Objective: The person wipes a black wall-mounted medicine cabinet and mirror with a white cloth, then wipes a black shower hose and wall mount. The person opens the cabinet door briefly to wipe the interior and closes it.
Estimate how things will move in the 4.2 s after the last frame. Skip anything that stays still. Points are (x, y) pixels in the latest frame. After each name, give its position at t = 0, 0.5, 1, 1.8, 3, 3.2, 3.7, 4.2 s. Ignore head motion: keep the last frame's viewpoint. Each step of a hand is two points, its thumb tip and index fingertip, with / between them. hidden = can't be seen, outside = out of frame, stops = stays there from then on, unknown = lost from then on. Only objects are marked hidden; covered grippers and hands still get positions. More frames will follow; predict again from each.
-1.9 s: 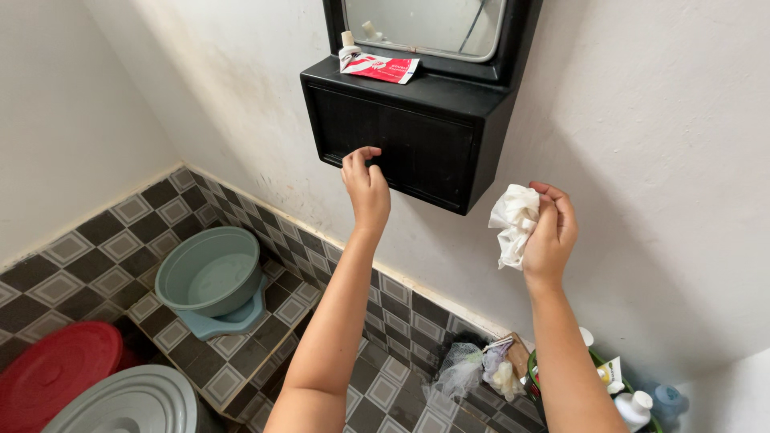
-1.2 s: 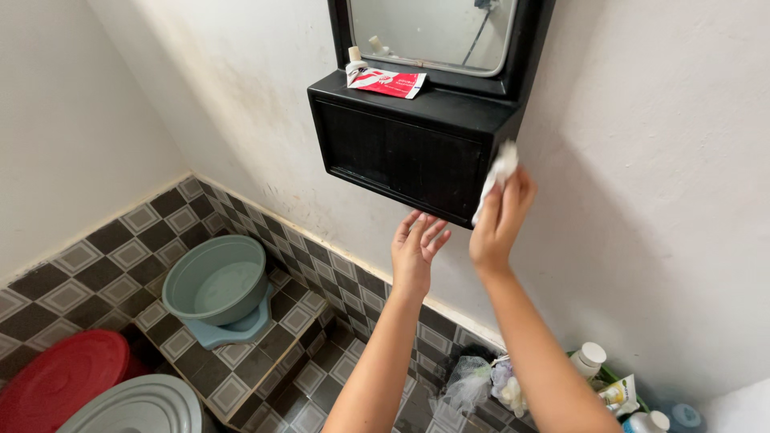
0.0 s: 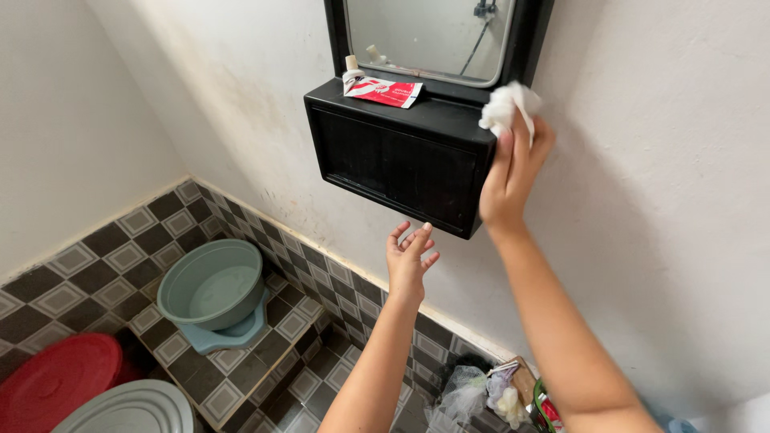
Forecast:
white cloth: (509, 108) (513, 103) (448, 278) (421, 240) (301, 159) (311, 173) (298, 121) (288, 142)
left hand: (428, 228)/(409, 223) (425, 228)/(401, 225) (431, 235)/(423, 229) (388, 258)/(392, 249) (308, 173)/(315, 163) (331, 189)/(325, 177) (304, 134)/(288, 117) (301, 151)/(291, 134)
right hand: (504, 145)/(510, 119) (520, 138)/(527, 116) (458, 273)/(457, 262) (452, 231)/(440, 221) (485, 292)/(478, 284) (475, 295)/(468, 288) (476, 303)/(469, 297) (473, 307)/(466, 301)

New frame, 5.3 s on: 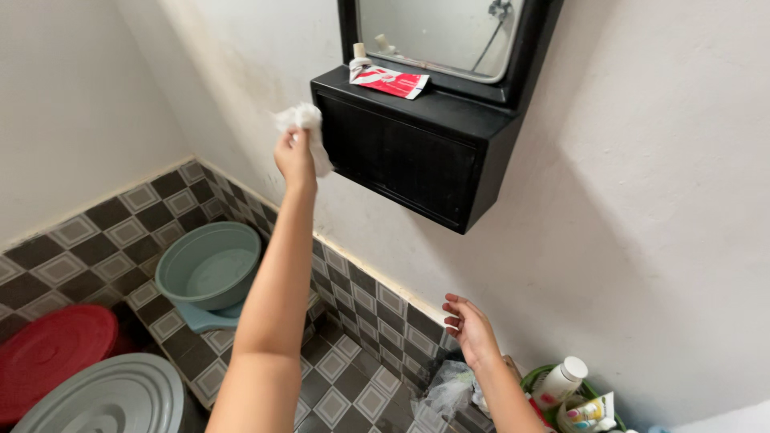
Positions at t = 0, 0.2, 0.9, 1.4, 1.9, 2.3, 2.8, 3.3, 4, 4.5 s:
white cloth: (306, 130) (330, 167) (183, 388) outside outside outside hidden hidden hidden hidden
left hand: (305, 123)/(307, 127) (331, 171)/(324, 165) (135, 416)/(123, 379) outside outside outside unknown
right hand: (453, 302)/(445, 296) (421, 266)/(412, 260) (223, 338)/(213, 330) outside outside outside unknown

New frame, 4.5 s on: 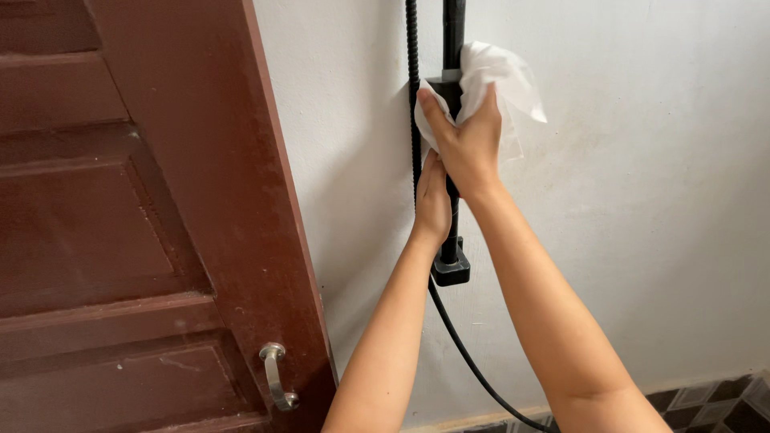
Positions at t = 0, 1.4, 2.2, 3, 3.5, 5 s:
white cloth: (487, 90) (458, 100) (433, 137) (454, 221) (432, 157) (505, 250)
brown wooden door: (150, 229) (150, 229) (93, 299) (95, 386) hidden hidden
black shower hose: (416, 168) (416, 168) (416, 168) (416, 168) (428, 277) (445, 262)
left hand: (438, 159)/(458, 146) (457, 160)/(475, 152) (330, 238)/(307, 241) (384, 268)/(343, 255) (426, 261)/(418, 242) (445, 254)/(438, 243)
right hand: (423, 96)/(449, 83) (463, 102)/(498, 61) (435, 151)/(463, 121) (465, 224)/(470, 207) (446, 164)/(467, 138) (508, 261)/(514, 244)

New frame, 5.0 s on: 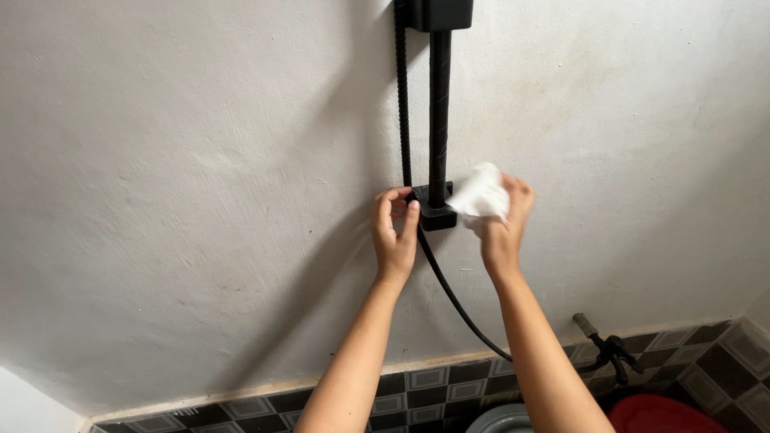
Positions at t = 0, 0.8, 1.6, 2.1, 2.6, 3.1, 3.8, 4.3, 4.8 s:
white cloth: (479, 196) (436, 175) (437, 201) (406, 160) (387, 202) (509, 195) (484, 194) (445, 143) (452, 119)
black shower hose: (411, 210) (395, 198) (402, 179) (382, 184) (373, 192) (382, 211) (392, 210) (395, 212) (379, 182)
left hand: (415, 202)/(408, 191) (393, 204)/(385, 191) (406, 204)/(396, 182) (389, 216)/(368, 197) (382, 219)/(360, 197) (389, 218)/(379, 206) (396, 216)/(388, 205) (397, 219)/(390, 207) (385, 194)/(375, 177)
right hand: (482, 207)/(488, 189) (445, 183)/(449, 176) (433, 218)/(430, 195) (399, 203)/(396, 180) (394, 218)/(398, 214) (515, 184)/(502, 195) (505, 185)/(477, 179) (420, 155)/(424, 152) (467, 105)/(442, 107)

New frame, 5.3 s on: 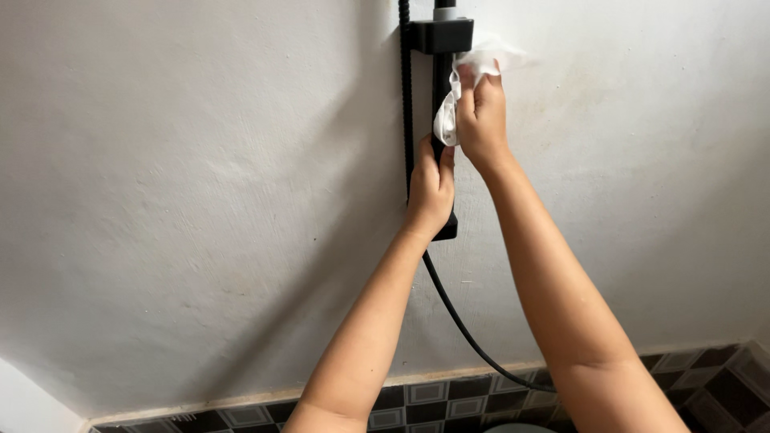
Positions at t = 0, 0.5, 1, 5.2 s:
white cloth: (469, 79) (461, 37) (492, 51) hidden
left hand: (449, 148)/(443, 135) (442, 153)/(436, 139) (454, 150)/(446, 137) (476, 198)/(468, 181)
right hand: (467, 78)/(454, 76) (443, 52)/(430, 55) (444, 59)/(461, 33) unknown

